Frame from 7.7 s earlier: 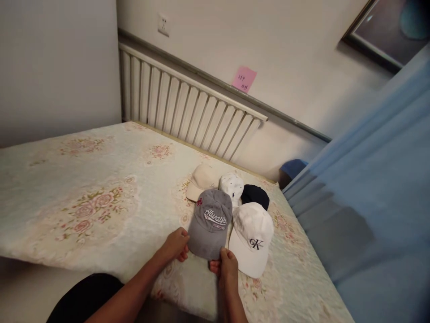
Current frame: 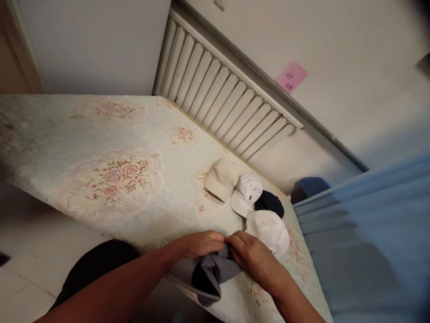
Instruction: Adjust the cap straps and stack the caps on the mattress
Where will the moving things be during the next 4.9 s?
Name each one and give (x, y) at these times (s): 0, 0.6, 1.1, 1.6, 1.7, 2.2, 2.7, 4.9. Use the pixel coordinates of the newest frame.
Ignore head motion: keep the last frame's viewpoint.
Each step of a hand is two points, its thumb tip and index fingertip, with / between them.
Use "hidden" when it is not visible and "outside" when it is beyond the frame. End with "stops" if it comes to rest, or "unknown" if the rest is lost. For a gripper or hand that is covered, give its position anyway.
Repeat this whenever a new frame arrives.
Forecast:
gray baseball cap with white lettering: (212, 271) (211, 273) (212, 272) (212, 272) (212, 271) (211, 267) (211, 235) (158, 171)
left hand: (226, 251)/(221, 256) (228, 255)/(230, 260) (229, 249)/(233, 259) (228, 249)/(232, 259) (230, 247)/(234, 259) (228, 242)/(230, 254) (210, 202)/(212, 208) unknown
right hand: (233, 247)/(227, 248) (235, 250)/(228, 253) (232, 238)/(231, 239) (232, 241)/(228, 240) (235, 235)/(233, 236) (230, 238)/(224, 240) (248, 241)/(249, 240) (189, 187)/(189, 184)

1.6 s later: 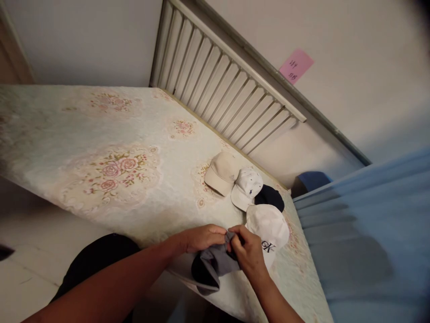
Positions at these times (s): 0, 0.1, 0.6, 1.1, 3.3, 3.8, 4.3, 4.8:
gray baseball cap with white lettering: (212, 265) (212, 264) (211, 260) (211, 229) (156, 165) stops
white cap with CK logo: (268, 231) (268, 231) (268, 231) (268, 231) (268, 231) (263, 237) (245, 231) (220, 239)
left hand: (228, 242)/(232, 252) (230, 241)/(234, 252) (228, 235)/(230, 247) (209, 197)/(212, 202) unknown
right hand: (232, 235)/(227, 234) (235, 229)/(233, 230) (229, 232)/(224, 233) (247, 235)/(249, 234) (188, 181)/(189, 178) (279, 226)/(290, 222) (265, 235)/(264, 235) (239, 251)/(240, 248)

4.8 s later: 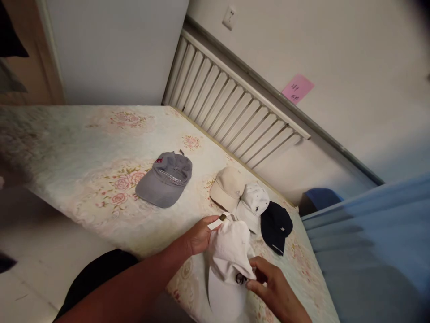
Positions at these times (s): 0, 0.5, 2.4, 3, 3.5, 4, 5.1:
white cap with CK logo: (230, 263) (222, 273) (221, 164) (161, 179) stops
beige baseball cap: (228, 188) (228, 188) hidden (227, 186) (221, 209) (232, 245) (225, 252)
left hand: (226, 225)/(228, 222) (228, 238)/(232, 230) (203, 206)/(207, 208) (207, 217)/(206, 220) (198, 194)/(209, 198) (220, 216)/(223, 215) (221, 226)/(225, 223)
right hand: (248, 277)/(248, 274) (216, 235)/(216, 223) (234, 176)/(238, 166) (226, 198)/(221, 198) unknown

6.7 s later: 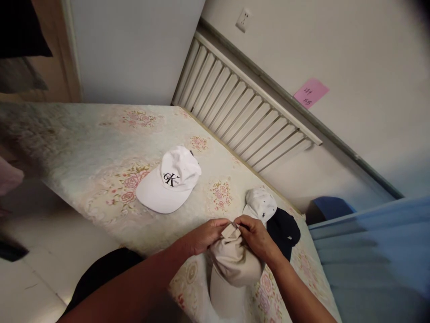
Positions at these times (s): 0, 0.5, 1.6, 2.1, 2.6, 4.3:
beige baseball cap: (234, 265) (229, 255) (225, 253) (223, 145) (171, 176) (171, 176)
white cap with small polo logo: (260, 205) (260, 205) (260, 205) (260, 205) (260, 205) (239, 254)
left hand: (234, 233)/(238, 233) (217, 212)/(216, 214) unknown
right hand: (237, 228)/(232, 230) (254, 241)/(256, 244) (250, 265)/(242, 256) (231, 172)/(233, 171) (220, 207)/(220, 207) (279, 261)/(281, 260)

